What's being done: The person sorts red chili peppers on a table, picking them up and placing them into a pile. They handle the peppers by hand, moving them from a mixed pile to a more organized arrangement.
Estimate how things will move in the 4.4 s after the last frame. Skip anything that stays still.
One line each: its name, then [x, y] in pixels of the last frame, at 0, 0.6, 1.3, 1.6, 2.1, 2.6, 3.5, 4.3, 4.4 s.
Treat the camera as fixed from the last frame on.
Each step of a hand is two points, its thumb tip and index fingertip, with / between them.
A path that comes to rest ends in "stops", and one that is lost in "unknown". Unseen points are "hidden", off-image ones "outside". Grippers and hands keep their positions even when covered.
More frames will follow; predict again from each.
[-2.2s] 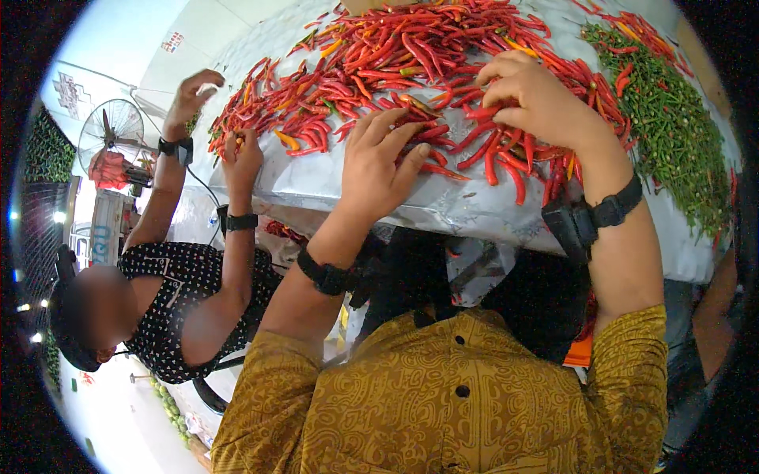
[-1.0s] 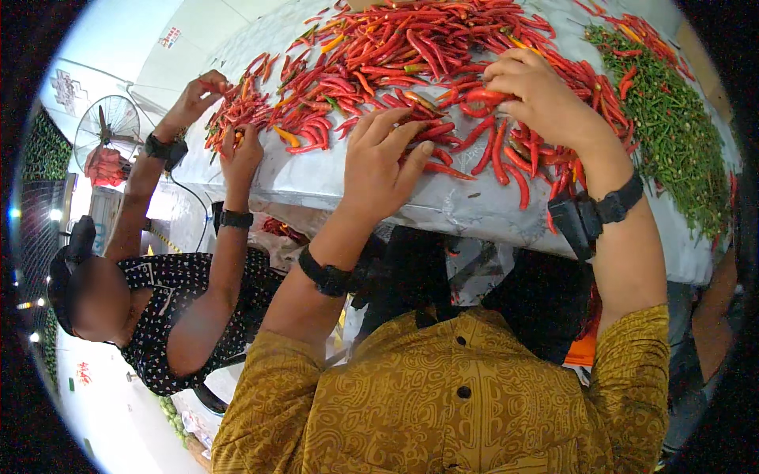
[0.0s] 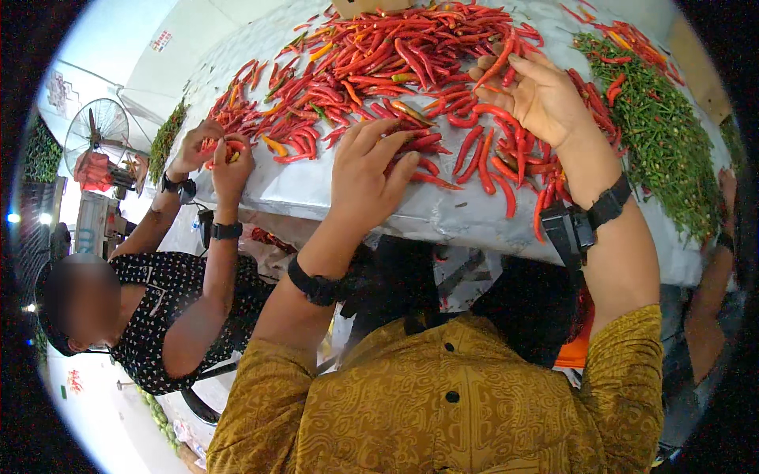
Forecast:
handful of red chili peppers: [498, 63] [506, 77] [509, 79] [512, 80] [538, 57] [548, 44] [548, 54] [554, 58] [553, 58]
left hand: [413, 156]/[405, 134] [414, 158]/[406, 136] [408, 177]/[405, 150] [406, 198]/[411, 172] [417, 220]/[427, 195] [457, 227]/[470, 199] [476, 196]/[486, 186] [459, 171]/[464, 155] [453, 160]/[457, 143]
right hand: [514, 54]/[498, 47] [516, 59]/[493, 48] [522, 81]/[504, 71] [523, 81]/[509, 71] [526, 54]/[527, 43] [525, 38]/[522, 38] [529, 36]/[524, 37] [522, 38]/[522, 43] [523, 40]/[518, 43]

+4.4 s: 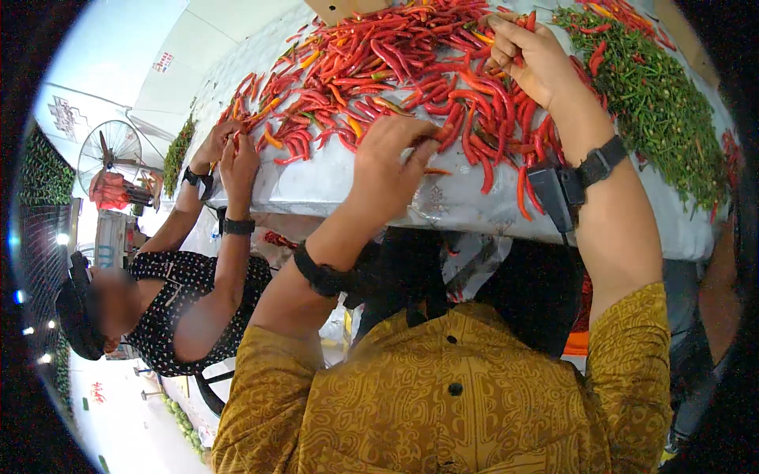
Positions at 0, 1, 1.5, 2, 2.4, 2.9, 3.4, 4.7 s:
handful of red chili peppers: [522, 33] [496, 43] [519, 39] [520, 35] [521, 36] [516, 37] stops
left hand: [433, 145]/[432, 128] [444, 57]/[444, 61] [473, 139]/[464, 118] [381, 101]/[366, 80] [372, 112]/[359, 88] [360, 90]/[349, 77] [436, 106]/[415, 73] [335, 96]/[325, 82]
right hand: [488, 20]/[485, 25] [471, 40]/[460, 47] [514, 13]/[505, 16] [501, 25]/[494, 22] [502, 23]/[498, 21] [499, 27]/[491, 24] stops

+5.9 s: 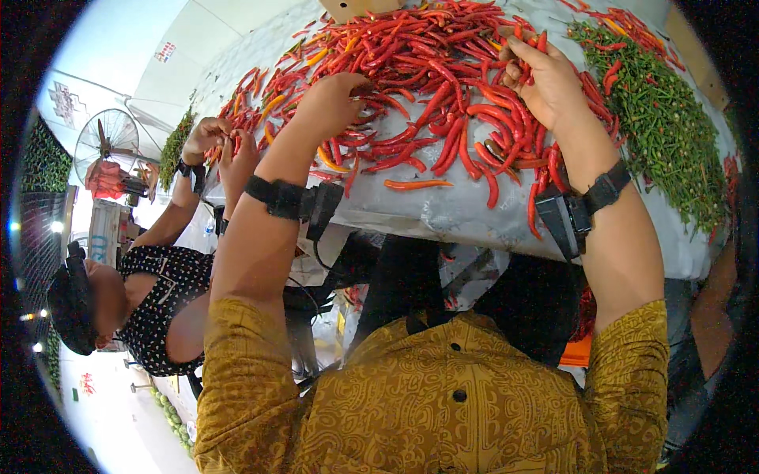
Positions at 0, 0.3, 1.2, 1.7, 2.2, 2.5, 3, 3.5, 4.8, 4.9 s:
handful of red chili peppers: [529, 49] [530, 49] [527, 48] [507, 60] [491, 80] [485, 85] [483, 88] [480, 90] stops
long red chili pepper: hidden hidden [381, 90] [471, 110] [457, 107] [442, 104] stops
left hand: [357, 104]/[365, 83] [358, 105]/[367, 86] [366, 103]/[360, 83] [450, 127]/[442, 105] [443, 121]/[433, 102] [438, 117]/[425, 99] [436, 121]/[424, 101] stops
right hand: [511, 38]/[501, 33] [511, 37]/[498, 31] [508, 37]/[497, 33] [478, 64]/[478, 66] [467, 96]/[465, 85] [464, 104]/[460, 92] [463, 108]/[458, 92] stops

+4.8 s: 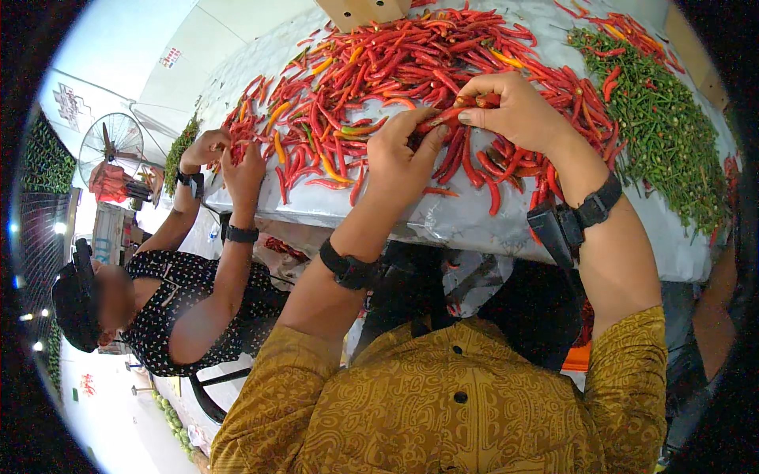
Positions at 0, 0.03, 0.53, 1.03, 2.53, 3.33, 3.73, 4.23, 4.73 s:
handful of red chili peppers: [479, 101] [479, 101] [480, 102] [478, 102] [506, 63] [473, 90] [466, 108] [461, 119] [463, 87]
long red chili pepper: [442, 117] [443, 117] [442, 118] [441, 117] [443, 120] [448, 123] [438, 130] [429, 139] [442, 100]
left hand: [442, 132]/[431, 114] [443, 131]/[431, 114] [444, 131]/[433, 114] [442, 131]/[430, 113] [433, 131]/[424, 112] [439, 137]/[432, 117] [441, 141]/[431, 119] [446, 143]/[435, 120] [425, 120]/[416, 96]
right hand: [462, 118]/[458, 106] [462, 118]/[459, 106] [461, 119]/[459, 107] [460, 119]/[457, 106] [491, 62]/[482, 55] [460, 109]/[465, 99] [461, 125]/[457, 115] [460, 136]/[455, 125] [462, 101]/[462, 89]

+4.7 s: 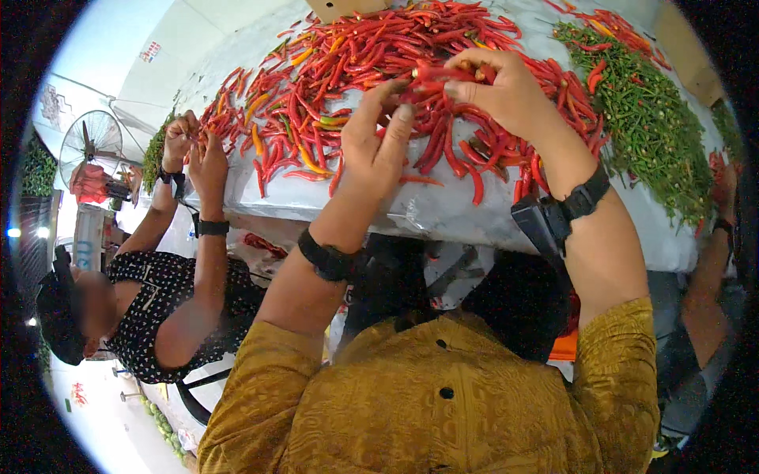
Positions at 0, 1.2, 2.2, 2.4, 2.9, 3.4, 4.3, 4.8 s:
left hand: [409, 108]/[400, 84] [407, 100]/[412, 94] [429, 116]/[429, 110] [426, 117]/[428, 107] [398, 129]/[390, 105] [436, 114]/[425, 90] [424, 110]/[423, 91] [432, 112]/[426, 91]
right hand: [447, 90]/[448, 78] [636, 333]/[644, 314] [459, 84]/[451, 76] [478, 62]/[474, 56] [470, 70]/[467, 65] [445, 123]/[439, 93] [414, 157]/[401, 96] [411, 151]/[389, 80]

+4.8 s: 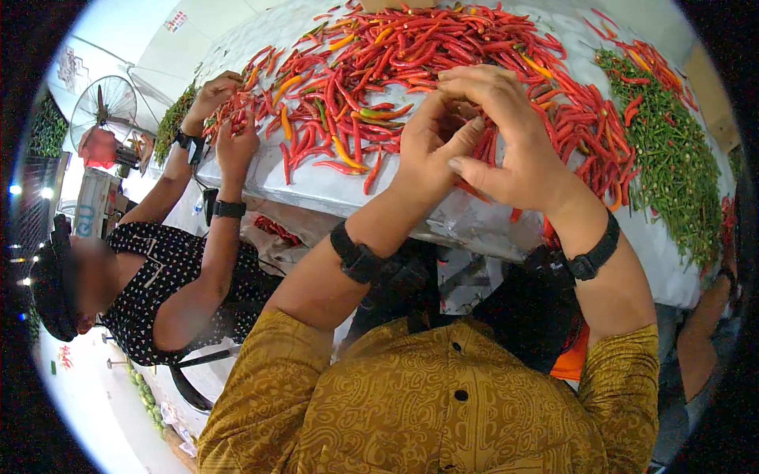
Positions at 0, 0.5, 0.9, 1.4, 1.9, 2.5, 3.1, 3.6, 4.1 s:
right hand: [458, 160]/[451, 85] [461, 151]/[456, 80] [470, 137]/[463, 73] [473, 137]/[465, 74] [471, 141]/[462, 73] [474, 142]/[467, 70] [466, 151]/[452, 82] [466, 153]/[448, 85] [462, 152]/[446, 88]

